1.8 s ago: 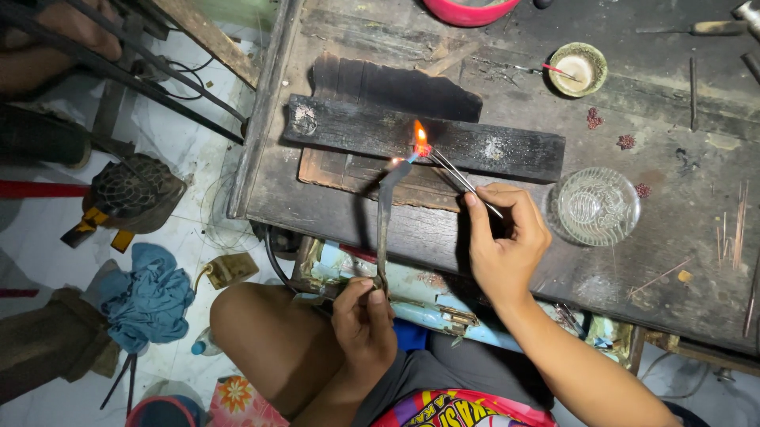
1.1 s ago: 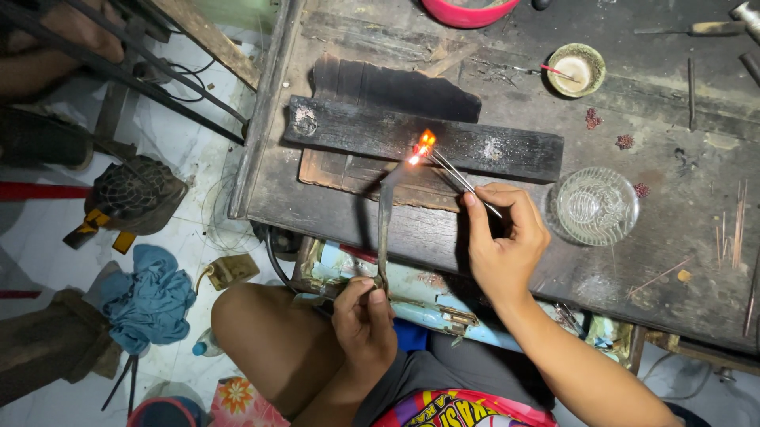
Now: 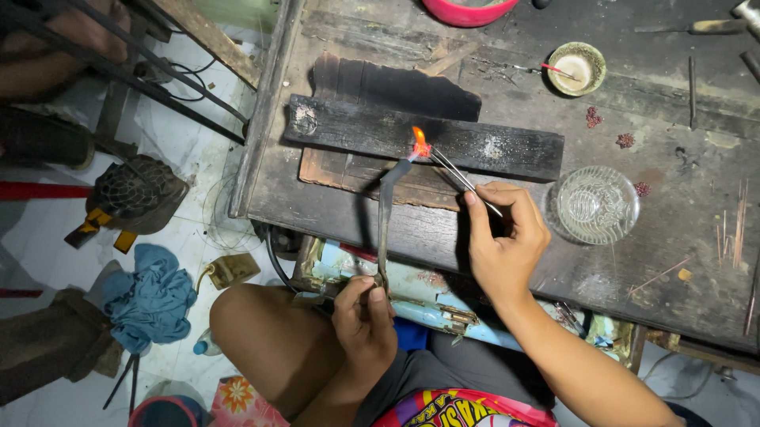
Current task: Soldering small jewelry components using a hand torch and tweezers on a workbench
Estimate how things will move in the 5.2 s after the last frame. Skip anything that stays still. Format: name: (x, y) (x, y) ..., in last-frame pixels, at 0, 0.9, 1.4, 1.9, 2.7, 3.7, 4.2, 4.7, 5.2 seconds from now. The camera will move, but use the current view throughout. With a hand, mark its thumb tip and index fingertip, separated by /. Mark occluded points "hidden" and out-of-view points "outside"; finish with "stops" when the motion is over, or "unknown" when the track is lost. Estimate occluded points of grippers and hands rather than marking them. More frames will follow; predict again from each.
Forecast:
metal tweezers: (462, 180) (461, 179) (460, 178) (462, 181) (478, 203) (465, 198) (472, 211) (449, 209) (449, 216)
left hand: (377, 296)/(371, 283) (376, 297)/(368, 283) (378, 293)/(371, 280) (375, 292)/(370, 279) (370, 291)/(369, 278) (237, 91)/(223, 77) (249, 123)/(249, 118) (268, 178)/(259, 158) (254, 147)/(252, 139)
right hand: (476, 193)/(480, 198) (475, 193)/(481, 197) (473, 193)/(479, 197) (475, 195)/(480, 200) (483, 211)/(490, 218) (470, 213)/(487, 228) (470, 219)/(484, 235) (454, 231)/(469, 250) (454, 232)/(469, 250)

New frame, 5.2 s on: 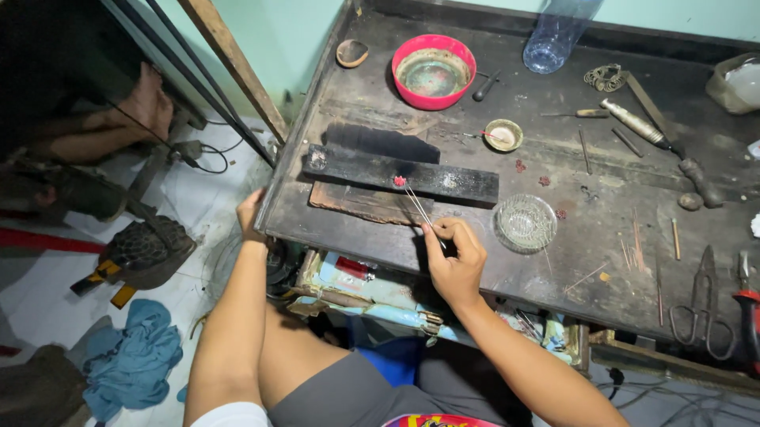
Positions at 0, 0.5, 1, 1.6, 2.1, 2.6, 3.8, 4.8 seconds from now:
metal tweezers: (423, 213) (423, 210) (423, 216) (405, 236) (337, 251) (363, 176) (371, 162) (369, 161)
light blue tool drawer: (433, 305) (433, 305) (433, 305) (433, 305) (435, 311) (437, 323) (435, 317) (435, 317)
left hand: (276, 192)/(274, 187) (279, 190)/(279, 181) (272, 193)/(272, 183) (271, 239)/(277, 240) (344, 253)/(356, 246) (343, 176)/(351, 175) (364, 162)/(374, 161) (364, 159)/(369, 161)
right hand: (427, 225)/(438, 238) (427, 224)/(438, 238) (427, 226)/(438, 237) (410, 250)/(420, 262) (401, 328)/(403, 293) (414, 357)/(421, 341) (403, 307)/(417, 301) (408, 307)/(415, 301)

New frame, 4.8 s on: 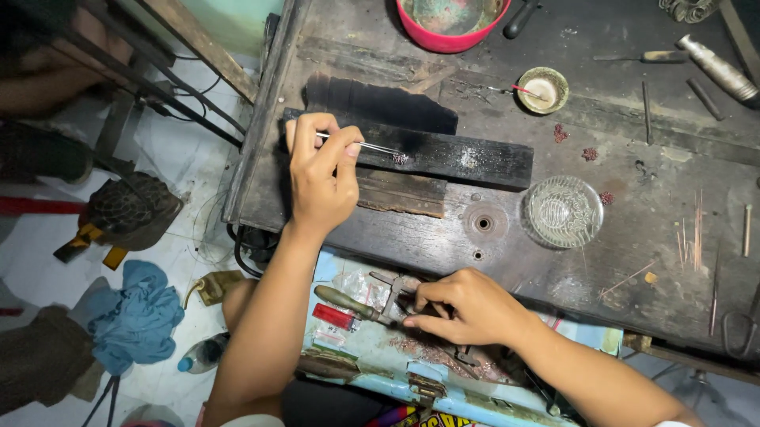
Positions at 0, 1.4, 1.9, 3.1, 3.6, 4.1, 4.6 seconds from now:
metal tweezers: (360, 144) (363, 143) (365, 147) (365, 144) (363, 136) (407, 200) (405, 244)
round patterned glass dish: (562, 212) (562, 212) (562, 212) (562, 212) (562, 212) (557, 215) (477, 233)
small flower-shaped jewelry piece: (401, 158) (401, 158) (401, 158) (403, 157) (399, 126) (433, 175) (440, 231)
left hand: (352, 142)/(360, 144) (348, 140)/(355, 144) (344, 145)/(358, 145) (346, 139)/(358, 143) (346, 145)/(349, 140) (410, 204)/(401, 201) (427, 241)/(416, 241)
right hand: (411, 323)/(419, 312) (411, 321)/(419, 312) (412, 321)/(419, 312) (412, 322)/(420, 312) (417, 320)/(425, 312) (533, 248)/(588, 176) (458, 270)/(503, 194)

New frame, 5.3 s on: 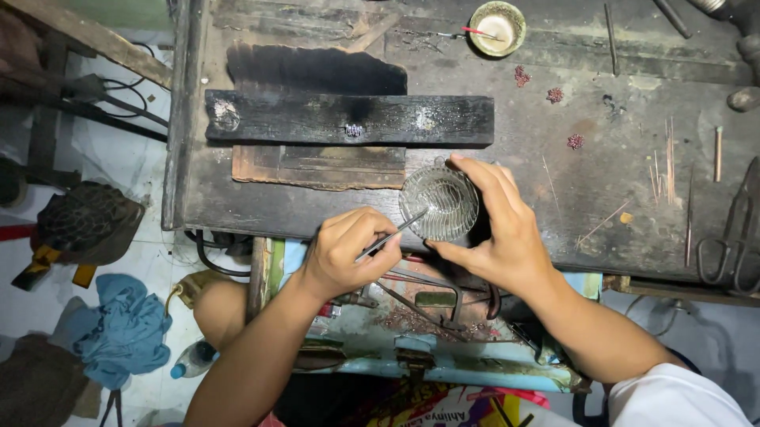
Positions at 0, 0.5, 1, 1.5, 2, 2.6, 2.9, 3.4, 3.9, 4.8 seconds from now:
metal tweezers: (391, 235) (395, 233) (396, 232) (359, 243) (343, 258) (345, 264) (362, 244) (380, 233) (367, 234) (330, 219)
round patterned glass dish: (439, 204) (439, 205) (440, 208) (464, 206) (509, 190) stops
left hand: (397, 233)/(389, 233) (399, 232)/(392, 232) (399, 231)/(392, 232) (370, 236)/(361, 240) (350, 255)/(344, 258) (337, 275)/(345, 281) (355, 264)/(368, 268) (374, 248)/(387, 256) (366, 251)/(379, 258) (340, 216)/(336, 212)
right hand: (429, 239)/(455, 164) (429, 239)/(455, 166) (430, 242)/(453, 167) (449, 247)/(483, 149) (486, 233)/(535, 132) (445, 260)/(440, 250) (420, 327)/(417, 314) (420, 310)/(412, 285) stops

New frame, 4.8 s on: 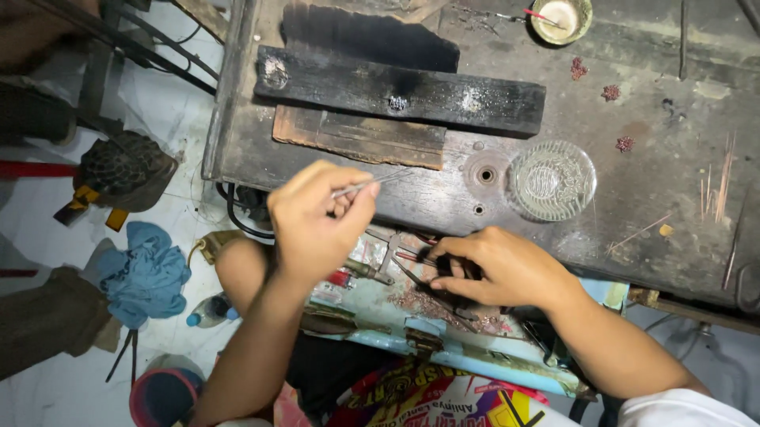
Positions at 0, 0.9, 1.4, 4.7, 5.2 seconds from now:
metal tweezers: (365, 185) (357, 174) (361, 185) (366, 202) (366, 201)
left hand: (374, 184)/(372, 178) (364, 178)/(364, 172) (362, 184)/(358, 183) (378, 200)/(374, 202) (378, 199)/(376, 201)
right hand: (438, 287)/(436, 263) (473, 203)/(491, 175) (451, 219)/(458, 209) unknown

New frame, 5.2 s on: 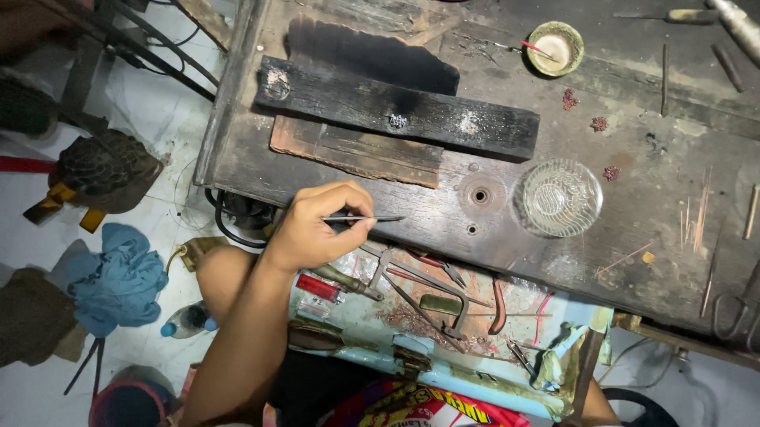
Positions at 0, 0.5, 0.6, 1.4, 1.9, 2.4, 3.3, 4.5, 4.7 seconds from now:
metal tweezers: (360, 218) (337, 201) (325, 192) (338, 122) (339, 121) (341, 121) (339, 122) (394, 217) (394, 217)
left hand: (372, 217)/(370, 219) (350, 198)/(341, 200) (343, 188)/(334, 189) (348, 115)/(341, 116) (352, 113)/(342, 116) (353, 115)/(344, 116) (353, 114)/(344, 115) (215, 137)/(213, 126) (129, 112)/(120, 99)

